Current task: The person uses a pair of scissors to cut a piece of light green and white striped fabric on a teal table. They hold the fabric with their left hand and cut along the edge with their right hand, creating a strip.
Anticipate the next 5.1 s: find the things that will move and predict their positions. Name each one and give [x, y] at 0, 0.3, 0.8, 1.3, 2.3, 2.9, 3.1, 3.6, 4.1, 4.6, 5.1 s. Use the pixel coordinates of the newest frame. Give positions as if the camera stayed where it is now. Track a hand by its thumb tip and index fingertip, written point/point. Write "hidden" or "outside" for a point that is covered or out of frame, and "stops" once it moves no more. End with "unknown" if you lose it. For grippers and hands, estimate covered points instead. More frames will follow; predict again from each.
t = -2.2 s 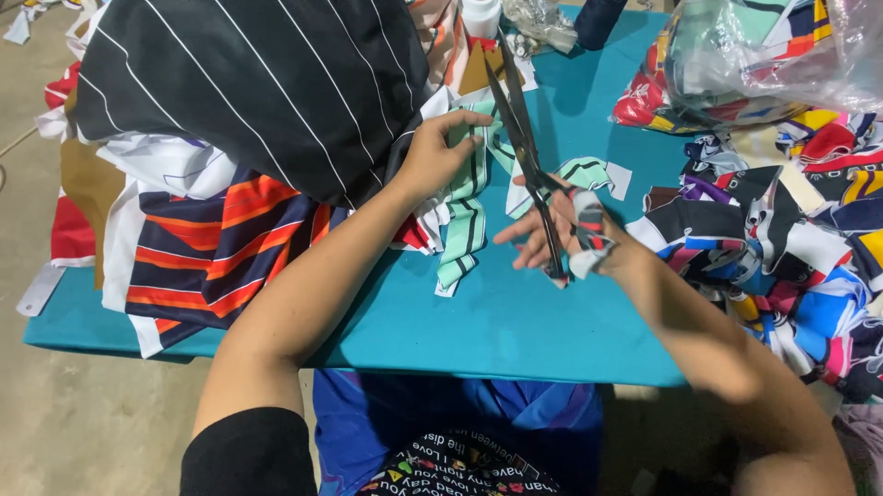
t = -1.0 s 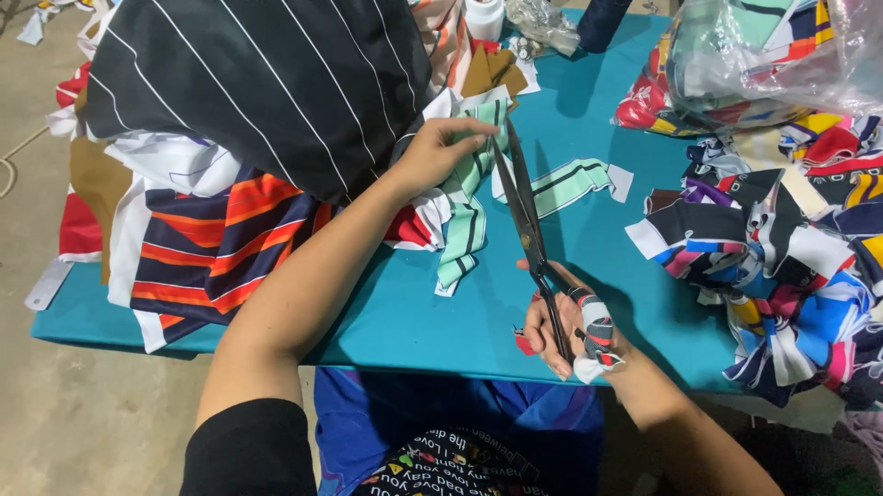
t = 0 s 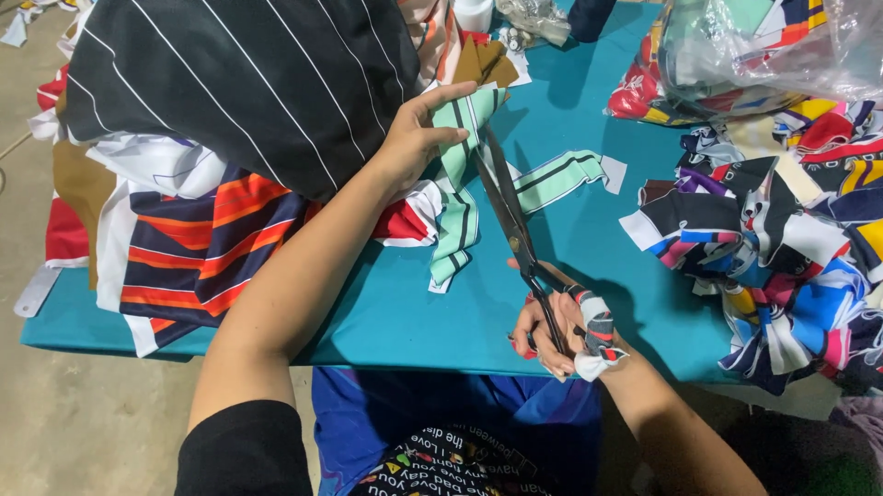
large black scissors with cloth-wrapped handle: [520, 244] [513, 230] [498, 189] [481, 187] stops
left hand: [466, 135]/[475, 90] [471, 146]/[478, 89] [465, 141]/[465, 72] [458, 135]/[449, 57] stops
right hand: [597, 334]/[512, 263] [547, 284]/[504, 249] [541, 226]/[483, 219] [472, 199]/[437, 270] [497, 207]/[473, 217] [494, 219]/[474, 219] [498, 249]/[475, 219] [494, 242]/[476, 222] [495, 229]/[475, 220] [495, 248]/[476, 221] [493, 252]/[474, 222]

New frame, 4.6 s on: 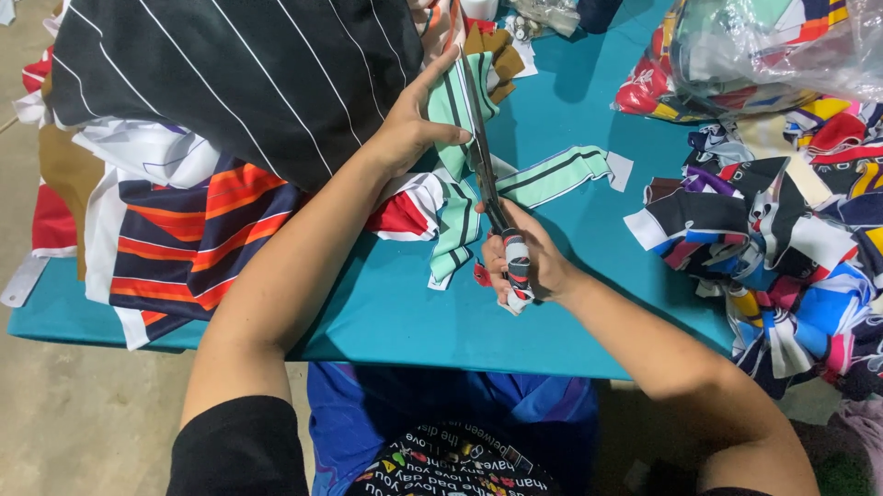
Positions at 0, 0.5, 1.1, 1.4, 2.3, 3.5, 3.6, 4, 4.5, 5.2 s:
left hand: [464, 137]/[459, 49] [461, 112]/[457, 48] [465, 125]/[457, 48] [467, 128]/[457, 46] [467, 131]/[457, 45] [473, 139]/[458, 46] [471, 140]/[457, 48] [472, 139]/[458, 46] [456, 91]/[455, 49] [475, 126]/[461, 54]
right hand: [498, 245]/[478, 217] [496, 249]/[476, 218] [496, 223]/[478, 216] [493, 233]/[477, 213] [489, 246]/[474, 212] [506, 236]/[476, 210] [498, 235]/[476, 209] [491, 243]/[477, 208] [487, 244]/[474, 208] [495, 222]/[477, 205]

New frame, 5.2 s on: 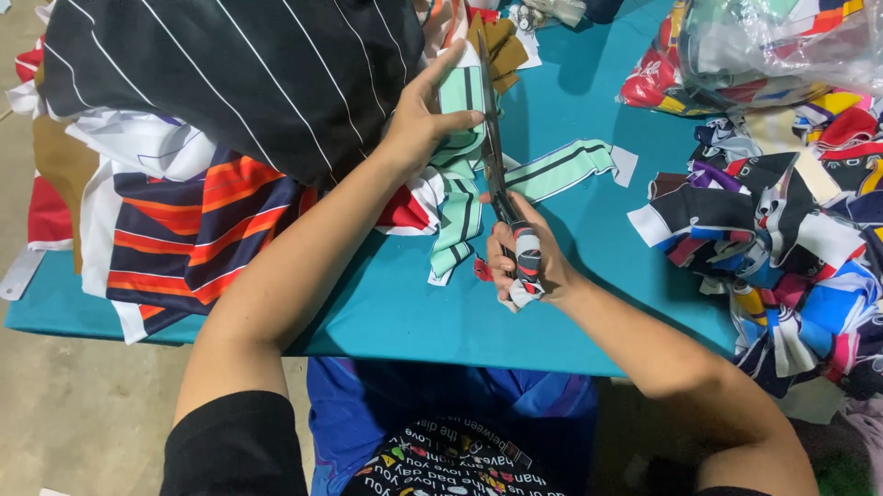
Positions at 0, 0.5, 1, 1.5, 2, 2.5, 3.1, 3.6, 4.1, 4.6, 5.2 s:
left hand: [478, 119]/[463, 44] [470, 82]/[476, 93] [470, 88]/[482, 85] [461, 76]/[478, 81] [460, 75]/[474, 80] [463, 80]/[473, 82] [461, 78]/[474, 83] [467, 84]/[481, 91] [469, 86]/[485, 89] [458, 75]/[461, 73] [461, 86]/[468, 75]
right hand: [497, 217]/[479, 199] [498, 212]/[479, 196] [498, 221]/[483, 199] [500, 229]/[482, 198] [489, 242]/[480, 201] [491, 225]/[481, 199] [485, 243]/[478, 200] [490, 232]/[482, 199] [482, 239]/[478, 199] [485, 237]/[478, 198] [495, 224]/[481, 196]

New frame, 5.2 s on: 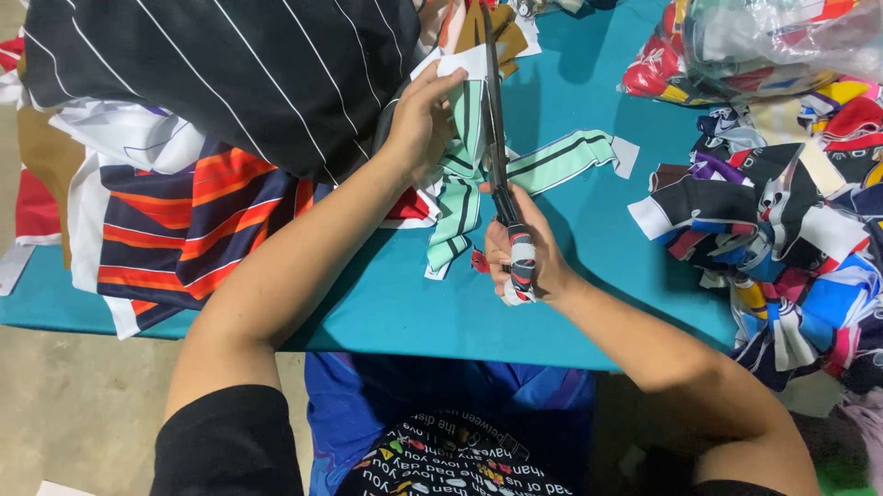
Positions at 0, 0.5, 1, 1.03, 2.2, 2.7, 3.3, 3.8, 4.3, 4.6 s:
large black scissors with cloth-wrapped handle: [498, 157] [502, 155] [497, 155] [497, 155] [561, 112] [492, 142] [483, 140] [503, 140] [492, 148] [491, 148]
light green striped fabric: [466, 149] [472, 150] [468, 150] [468, 150] [457, 168] [452, 165] [456, 170] [452, 160] stops
left hand: [460, 75]/[467, 64] [475, 84]/[477, 86] [470, 82]/[473, 86] [471, 83]/[476, 86] [473, 90]/[455, 76] [428, 88]/[453, 94] [483, 94]/[485, 104] [447, 59]/[462, 42] [453, 73]/[451, 30] [460, 78]/[434, 31]
right hand: [495, 218]/[480, 189] [500, 209]/[488, 187] [483, 225]/[481, 187] [484, 221]/[482, 185] [542, 154]/[583, 115] [490, 218]/[501, 155] [490, 218]/[494, 159] [524, 176]/[483, 165] [531, 227]/[507, 159] [562, 244]/[502, 166]

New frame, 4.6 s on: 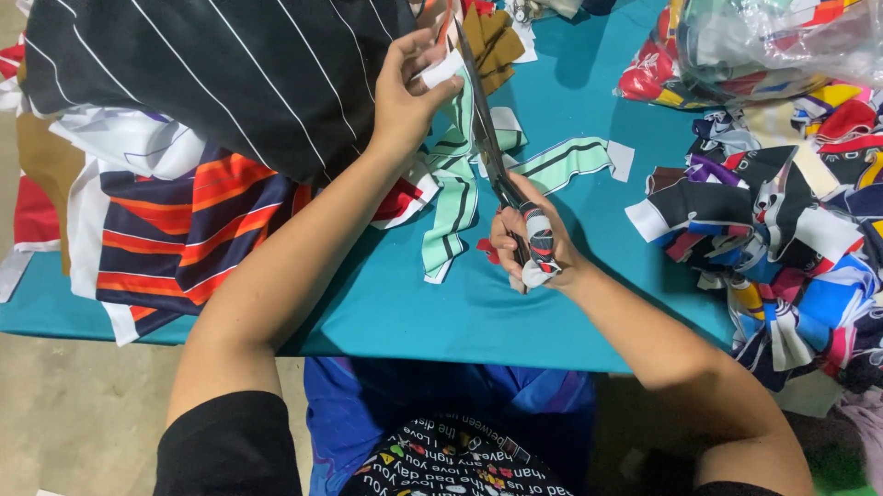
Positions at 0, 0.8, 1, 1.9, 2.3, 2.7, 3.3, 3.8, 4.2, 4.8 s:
left hand: [458, 82]/[432, 36] [437, 65]/[421, 61] [437, 65]/[432, 65] [422, 76]/[454, 79] [436, 69]/[454, 60] [435, 64]/[434, 32] [457, 78]/[446, 37] [473, 91]/[463, 49] stops
right hand: [561, 246]/[500, 168] [540, 228]/[501, 168] [560, 241]/[502, 168] [512, 210]/[502, 166] [531, 219]/[500, 167] [505, 222]/[497, 172] [508, 217]/[496, 171] [524, 211]/[502, 166] [513, 218]/[503, 169] [500, 225]/[502, 170]

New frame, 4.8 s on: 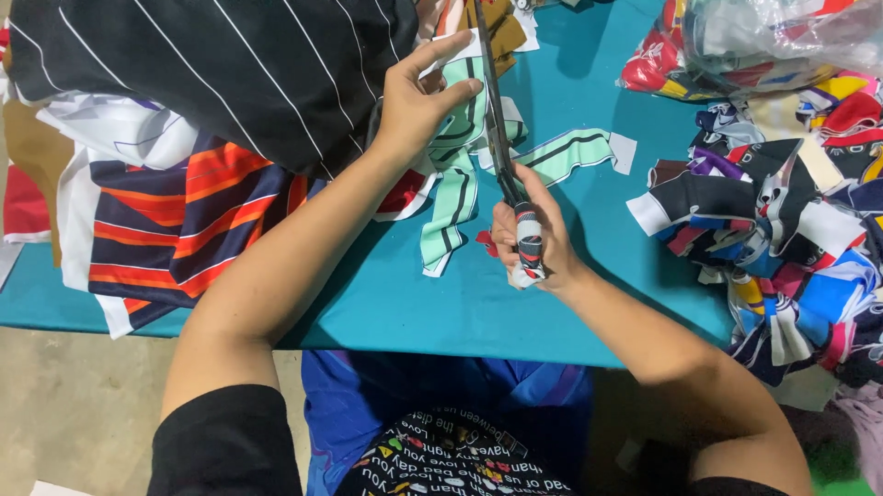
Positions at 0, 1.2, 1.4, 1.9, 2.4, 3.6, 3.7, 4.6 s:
left hand: [477, 82]/[468, 37] [483, 88]/[476, 42] [484, 87]/[477, 41] [486, 90]/[477, 43] [487, 90]/[476, 42] [463, 70]/[462, 40] [458, 67]/[464, 47] [470, 72]/[469, 47]
right hand: [502, 219]/[503, 163] [513, 209]/[508, 161] [511, 215]/[508, 163] [501, 210]/[504, 162] [502, 214]/[506, 162] [509, 199]/[503, 160] [510, 204]/[508, 158] [502, 210]/[495, 167]

